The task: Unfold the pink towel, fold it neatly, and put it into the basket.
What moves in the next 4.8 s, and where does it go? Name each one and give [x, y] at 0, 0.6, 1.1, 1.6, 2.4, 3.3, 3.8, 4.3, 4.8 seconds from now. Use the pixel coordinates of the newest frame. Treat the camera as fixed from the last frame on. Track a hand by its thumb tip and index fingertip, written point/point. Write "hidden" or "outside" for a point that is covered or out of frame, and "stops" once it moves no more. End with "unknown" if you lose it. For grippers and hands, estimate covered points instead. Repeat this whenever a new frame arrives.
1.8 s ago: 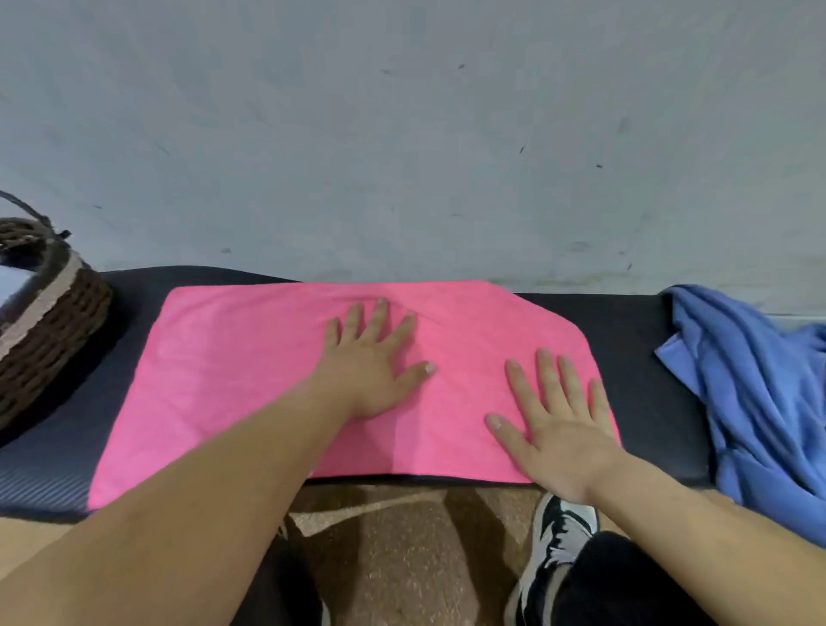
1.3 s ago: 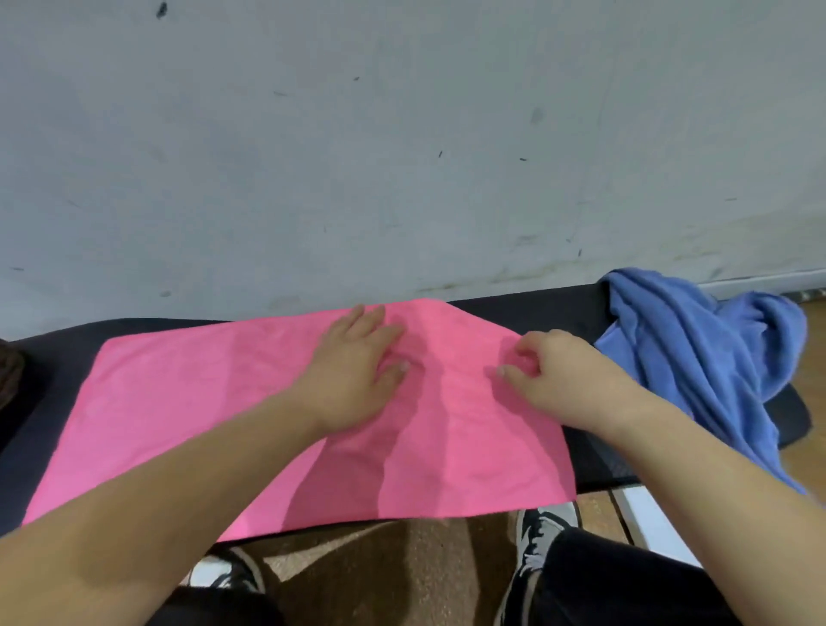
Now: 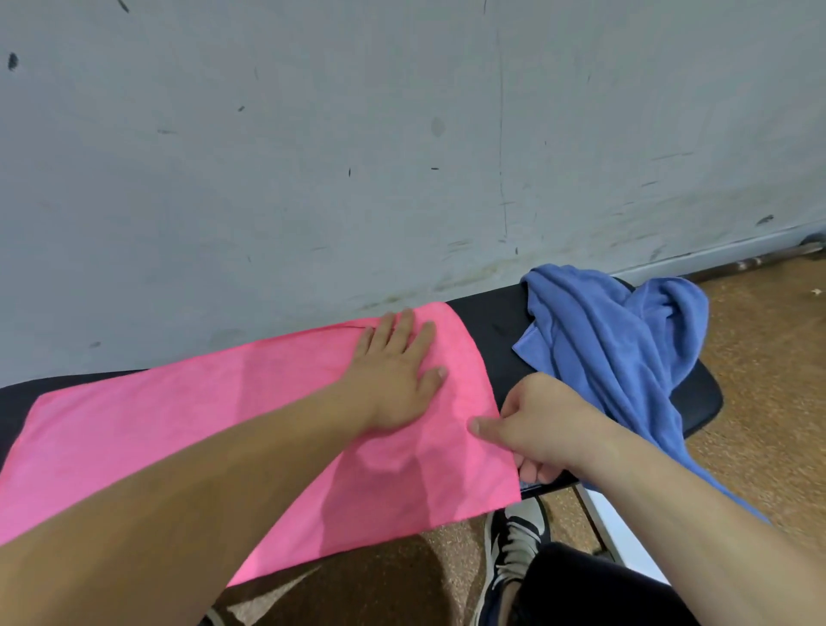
pink towel: [265, 445] [277, 453] [365, 444] [239, 449] [137, 488] [181, 486] [188, 494] [216, 476] [175, 483]
left hand: [439, 370]/[427, 324] [438, 313]/[435, 316] [456, 279]/[453, 259] [195, 336]/[215, 315] [59, 410]/[59, 393] [100, 515]/[94, 500] [165, 522]/[125, 546] [142, 526]/[129, 516] [119, 530]/[105, 539]
right hand: [473, 421]/[505, 448] [478, 428]/[521, 440] [524, 383]/[566, 406] [189, 469]/[250, 470] [67, 491]/[92, 498] [248, 543]/[263, 428] [238, 520]/[278, 423] [190, 363]/[205, 344] [167, 319]/[175, 324]

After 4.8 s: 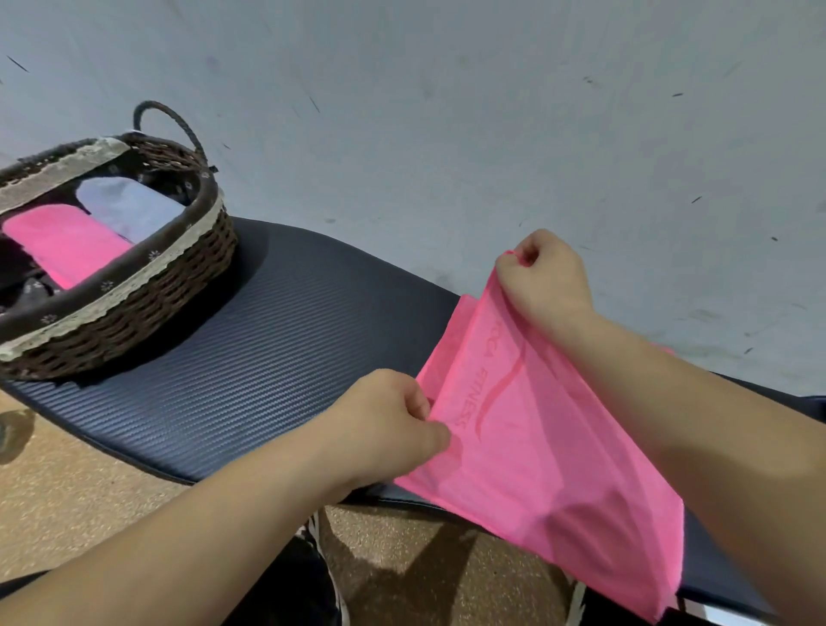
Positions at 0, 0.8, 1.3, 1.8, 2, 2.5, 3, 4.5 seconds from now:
pink towel: [549, 432] [530, 434] [533, 440] [554, 450] [570, 460] [576, 454] [584, 456] [624, 488]
left hand: [441, 432]/[419, 431] [410, 420]/[390, 398] [384, 385]/[369, 385] [513, 532]/[498, 451] [519, 501]/[514, 414] [492, 451]/[490, 424] [520, 490]/[500, 438] [503, 503]/[461, 517]
right hand: [510, 258]/[512, 265] [501, 289]/[498, 270] [544, 387]/[564, 343] [576, 466]/[568, 400] [575, 488]/[594, 422] [658, 385]/[661, 404] [672, 384]/[678, 392] [671, 582]/[692, 571]

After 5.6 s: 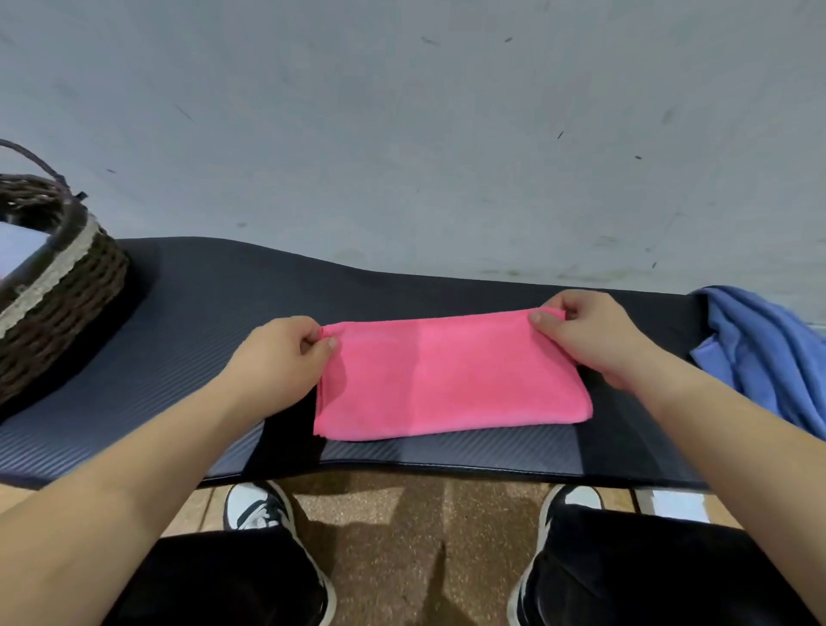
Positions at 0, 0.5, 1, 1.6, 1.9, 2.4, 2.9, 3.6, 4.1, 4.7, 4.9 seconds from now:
pink towel: [449, 374] [449, 371] [426, 363] [486, 375] [482, 371] [480, 370] [471, 359] [500, 367] [499, 369] [381, 341] [226, 336]
left hand: [332, 337]/[315, 362] [361, 355]/[343, 327] [341, 313]/[329, 321] [488, 312]/[475, 304] [515, 342]/[505, 317] [443, 363]/[399, 377] [432, 341]/[415, 329] [505, 380]/[492, 334] [509, 394]/[475, 376] [363, 356]/[350, 329] [228, 333]/[236, 321]
right hand: [535, 312]/[538, 322] [503, 319]/[514, 287] [461, 374]/[474, 316] [515, 334]/[527, 370] [530, 326]/[526, 359] [481, 357]/[491, 299] [476, 379]/[478, 317] [524, 353]/[502, 336] [512, 350]/[509, 331] [434, 360]/[425, 333] [312, 360]/[322, 346]

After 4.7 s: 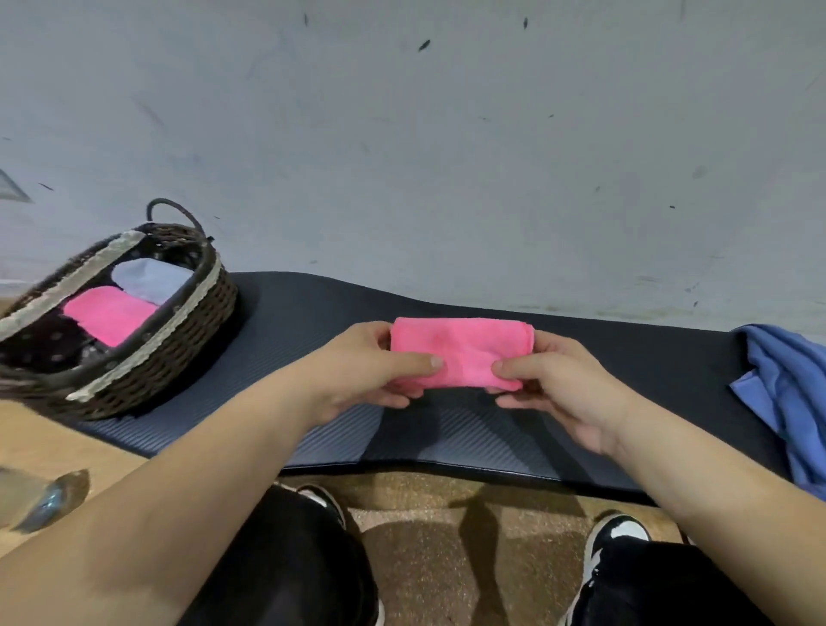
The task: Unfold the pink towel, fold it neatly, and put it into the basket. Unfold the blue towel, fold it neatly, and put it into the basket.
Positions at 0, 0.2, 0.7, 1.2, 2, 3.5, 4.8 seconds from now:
pink towel: [462, 352] [383, 339] [102, 271] [92, 339] [76, 337] stops
blue towel: [791, 398] [791, 398] hidden hidden hidden outside [704, 487]
left hand: [441, 367]/[427, 347] [343, 344]/[342, 336] [22, 242]/[9, 233] [30, 330]/[17, 323] [147, 299]/[150, 285] [709, 423]/[720, 406] [602, 368]/[595, 384]
right hand: [494, 375]/[486, 353] [398, 370]/[402, 360] [155, 315]/[175, 313] [99, 323]/[113, 317] [221, 290]/[227, 294] outside [716, 398]/[731, 419]

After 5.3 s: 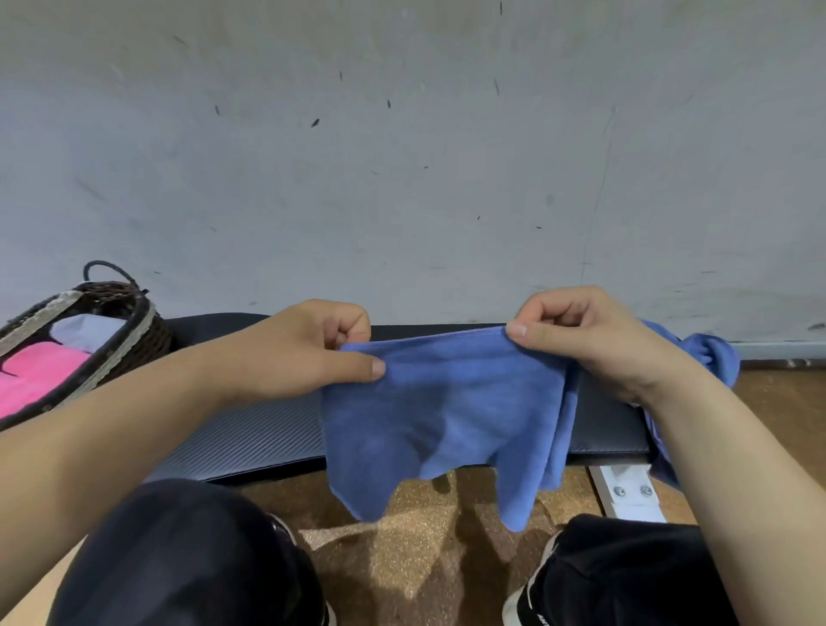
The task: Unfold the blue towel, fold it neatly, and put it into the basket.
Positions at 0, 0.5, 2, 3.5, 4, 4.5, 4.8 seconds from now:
blue towel: [445, 407] [400, 403] [384, 394] [423, 396] [425, 387] [427, 387] [435, 384]
left hand: [383, 369]/[342, 360] [302, 361]/[283, 363] [285, 373]/[285, 341] [554, 301]/[551, 303] [563, 360]/[548, 329] [570, 351]/[550, 339] [571, 338]/[557, 332]
right hand: [511, 332]/[519, 348] [493, 308]/[501, 321] [348, 362]/[374, 329] [541, 371]/[543, 391] [593, 386]/[609, 394] [578, 412]/[600, 418] [596, 402]/[610, 401]

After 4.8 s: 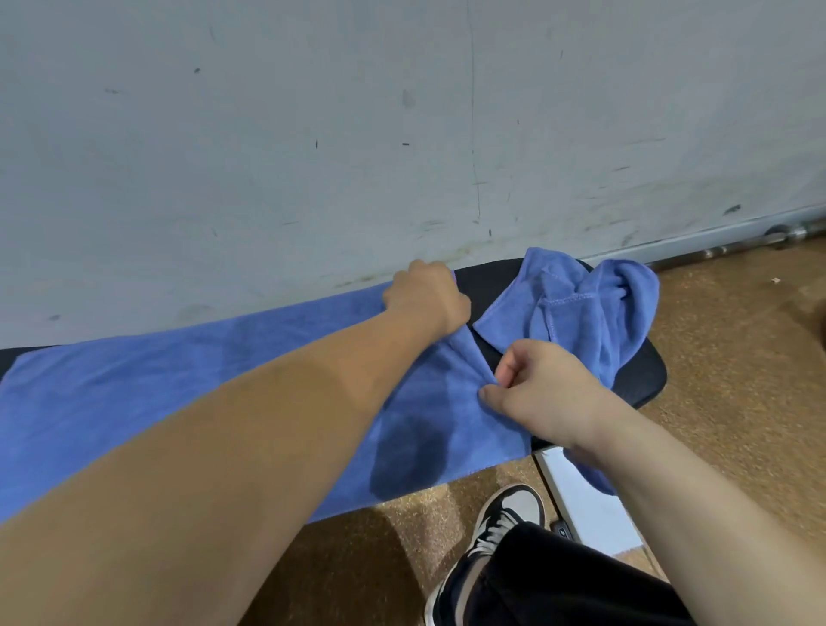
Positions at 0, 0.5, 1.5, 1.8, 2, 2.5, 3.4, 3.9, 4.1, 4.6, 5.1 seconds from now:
blue towel: [271, 407] [341, 421] [127, 450] [143, 462] [143, 462] [171, 458] [162, 467] [156, 464] [164, 462] [150, 459] [228, 439]
left hand: [456, 295]/[439, 289] [482, 270]/[482, 241] [26, 345]/[45, 345] [16, 385]/[22, 364] [32, 427]/[38, 412] [50, 511]/[18, 523] [42, 544]/[29, 522] [3, 533]/outside [15, 536]/outside outside outside/[2, 395]
right hand: [482, 390]/[500, 386] [540, 383]/[570, 385] outside [36, 444]/[73, 443] [126, 454]/[181, 384] [203, 445]/[248, 375] [124, 341]/[133, 349] [126, 318]/[141, 320] [133, 323]/[158, 328] [135, 392]/[160, 348] [220, 396]/[285, 334]

